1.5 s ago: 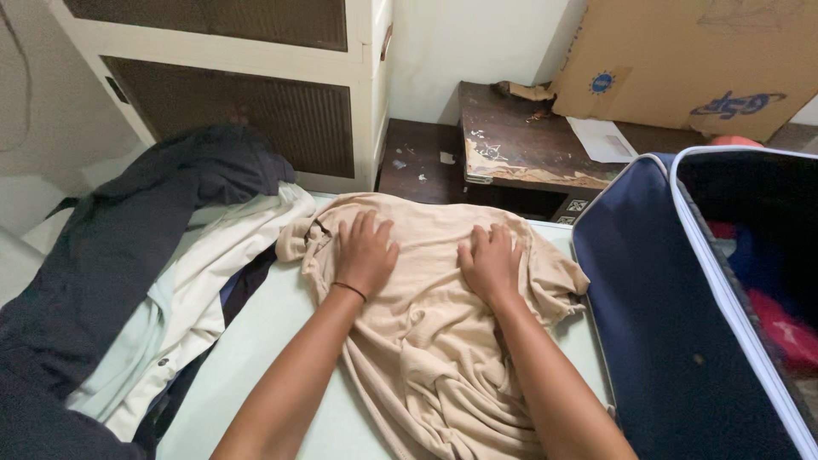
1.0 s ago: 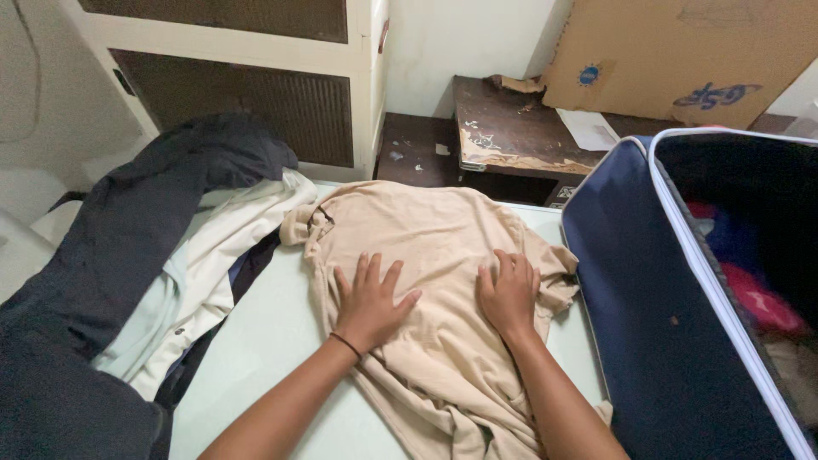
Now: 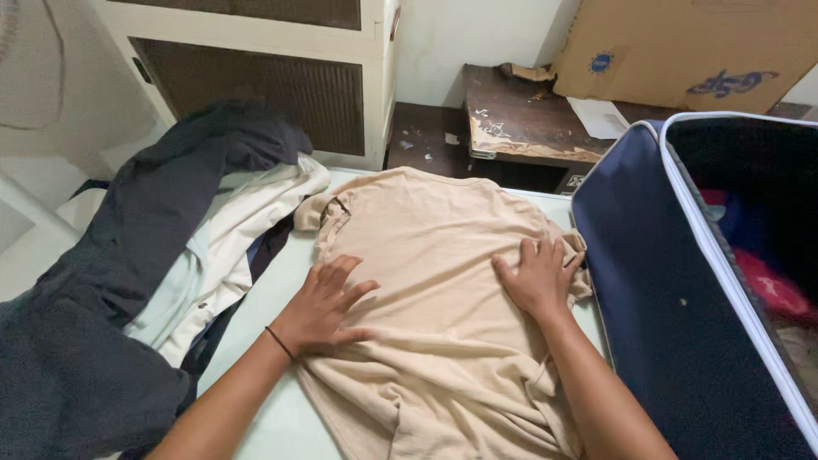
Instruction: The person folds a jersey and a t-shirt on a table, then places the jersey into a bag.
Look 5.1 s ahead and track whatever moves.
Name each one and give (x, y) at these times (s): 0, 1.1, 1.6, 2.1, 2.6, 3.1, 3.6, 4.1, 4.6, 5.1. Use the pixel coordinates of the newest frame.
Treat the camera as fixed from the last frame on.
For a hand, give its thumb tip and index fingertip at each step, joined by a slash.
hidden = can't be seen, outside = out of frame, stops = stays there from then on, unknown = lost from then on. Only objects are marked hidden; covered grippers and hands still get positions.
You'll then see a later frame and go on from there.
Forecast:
beige t-shirt: (435, 310) (407, 313) (410, 330) (398, 316) stops
left hand: (372, 330)/(372, 283) (368, 255)/(355, 235) (417, 272)/(402, 243) (513, 267)/(511, 236) (508, 271)/(509, 239) (501, 258)/(504, 232) (500, 237)/(509, 218) (504, 236)/(512, 213) (498, 222)/(499, 207) (493, 253)/(475, 242)
right hand: (498, 259)/(526, 244) (440, 255)/(466, 230) (526, 251)/(533, 231) (542, 266)/(565, 238) (545, 266)/(563, 253) (544, 262)/(570, 248) (570, 274)/(599, 233) (556, 262)/(579, 254) (527, 256)/(545, 217) (502, 308)/(496, 254)

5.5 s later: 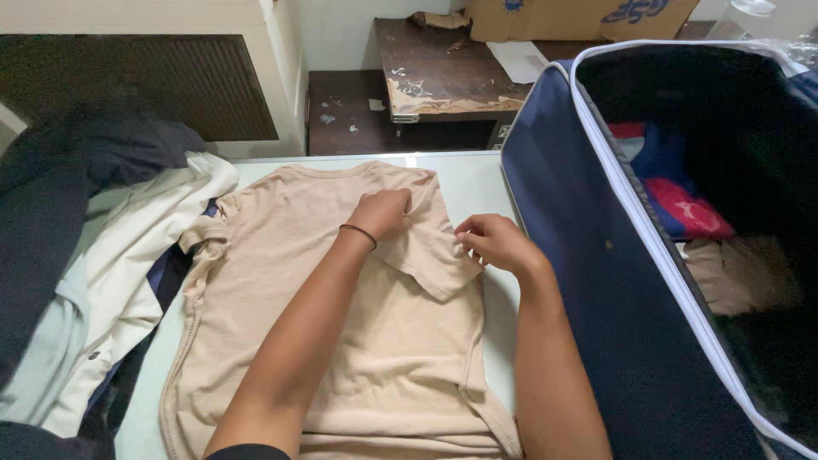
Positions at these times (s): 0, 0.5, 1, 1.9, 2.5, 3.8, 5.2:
beige t-shirt: (335, 310) (337, 314) (333, 312) (335, 320) (336, 321) (363, 301) (363, 295)
left hand: (404, 219)/(404, 211) (403, 217)/(403, 195) (413, 225)/(408, 209) (403, 230)/(403, 215) (404, 230)/(406, 224) (334, 204)/(306, 180) (325, 187)/(322, 178)
right hand: (461, 239)/(457, 238) (469, 296)/(468, 247) (459, 272)/(472, 269) (437, 220)/(428, 228) (479, 242)/(472, 251) (415, 225)/(422, 201) (406, 230)/(425, 201)

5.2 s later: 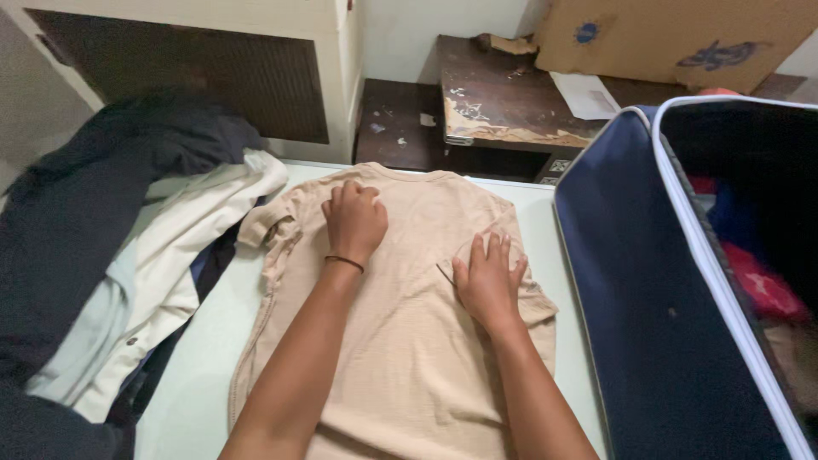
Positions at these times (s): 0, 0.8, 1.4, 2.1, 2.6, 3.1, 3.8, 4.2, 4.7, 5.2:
beige t-shirt: (399, 319) (385, 348) (397, 341) (427, 329) (413, 337) (401, 341) (414, 343) stops
left hand: (379, 204)/(377, 194) (227, 240)/(222, 222) (266, 216)/(240, 226) (277, 215)/(275, 204) (298, 257)/(276, 241) (272, 268)/(270, 257) (320, 300)/(323, 279) (314, 293)/(318, 285) (317, 301)/(319, 296) (305, 300)/(308, 295)
right hand: (453, 261)/(476, 234) (314, 237)/(309, 214) (389, 215)/(391, 196) (426, 214)/(432, 192) (284, 202)/(288, 195) (282, 191)/(287, 187) (337, 222)/(356, 208) (379, 216)/(371, 209) (374, 246)/(375, 234) (399, 247)/(386, 235)

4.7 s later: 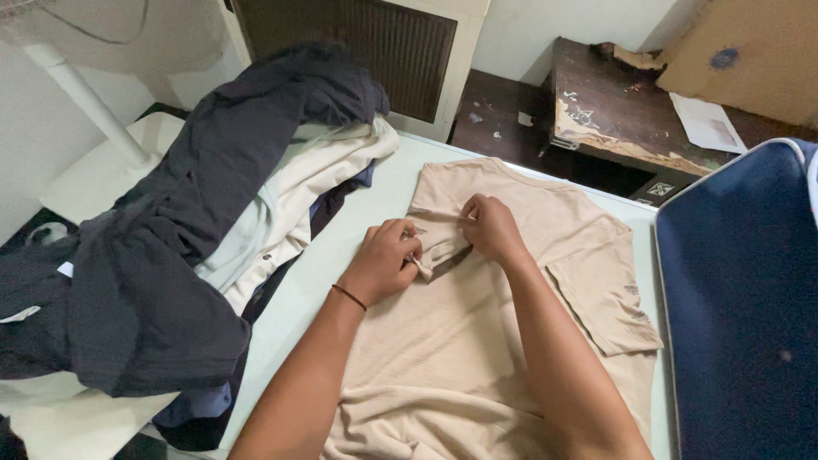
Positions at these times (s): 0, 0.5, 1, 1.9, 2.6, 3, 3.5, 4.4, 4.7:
beige t-shirt: (492, 325) (492, 327) (494, 327) (490, 324) (491, 331) (484, 320) (484, 292) (490, 289) (482, 299)
left hand: (412, 265)/(414, 260) (403, 261)/(407, 257) (420, 264)/(422, 249) (412, 273)/(412, 238) (470, 240)/(469, 212) (460, 233)/(454, 202) (460, 201)/(455, 171) (466, 216)/(456, 198) (466, 259)/(464, 236)
right hand: (464, 227)/(467, 216) (490, 234)/(479, 219) (448, 209)/(440, 194) (422, 195)/(433, 165) (589, 266)/(590, 251) (572, 256)/(582, 237) (570, 221)/(578, 204) (583, 230)/(589, 221) (572, 254)/(580, 240)

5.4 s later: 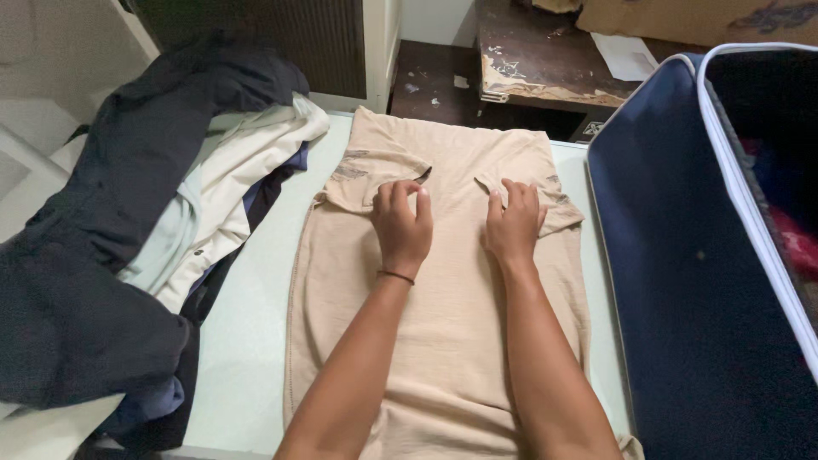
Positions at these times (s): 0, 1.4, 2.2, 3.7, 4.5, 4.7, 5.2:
beige t-shirt: (441, 262) (428, 276) (427, 276) (423, 283) (413, 276) stops
left hand: (427, 191)/(420, 188) (377, 213)/(370, 205) (500, 211)/(503, 194) (539, 182)/(535, 167) (523, 147)/(516, 150) (501, 144)/(494, 147) (498, 180)/(485, 187)
right hand: (494, 193)/(502, 182) (502, 233)/(514, 216) (529, 245)/(544, 227) (550, 320)/(562, 314) (520, 314)/(528, 297) (492, 321)/(501, 299) (478, 359)/(485, 319)

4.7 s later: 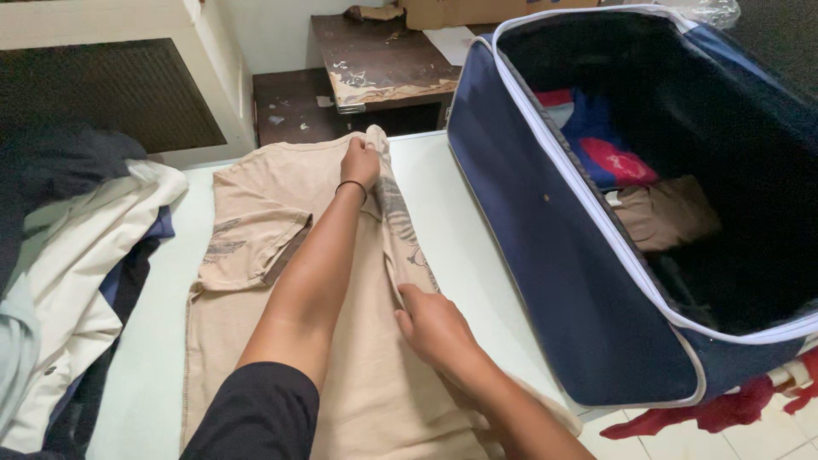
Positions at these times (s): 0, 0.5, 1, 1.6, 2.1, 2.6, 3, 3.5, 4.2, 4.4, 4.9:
beige t-shirt: (320, 296) (316, 298) (315, 299) (311, 302) (309, 303) (309, 303) (307, 300) (294, 272) (295, 274) (304, 280) (304, 290)
left hand: (372, 143)/(368, 148) (377, 178)/(369, 188) (365, 173)/(355, 161) (361, 189)/(339, 177) (348, 181)/(342, 171) (352, 202)/(335, 184) (314, 231)/(286, 205) (297, 197)/(269, 173) (358, 218)/(337, 213) (368, 228)/(351, 218) (366, 242)/(355, 231)
right hand: (399, 314)/(403, 289) (397, 354)/(395, 314) (391, 351)/(385, 319) (367, 345)/(372, 313) (382, 373)/(378, 327) (382, 350)/(388, 329) (346, 308)/(351, 266) (329, 256)/(336, 221) (363, 313)/(385, 311) (371, 318)/(392, 319) (396, 355)/(416, 359)

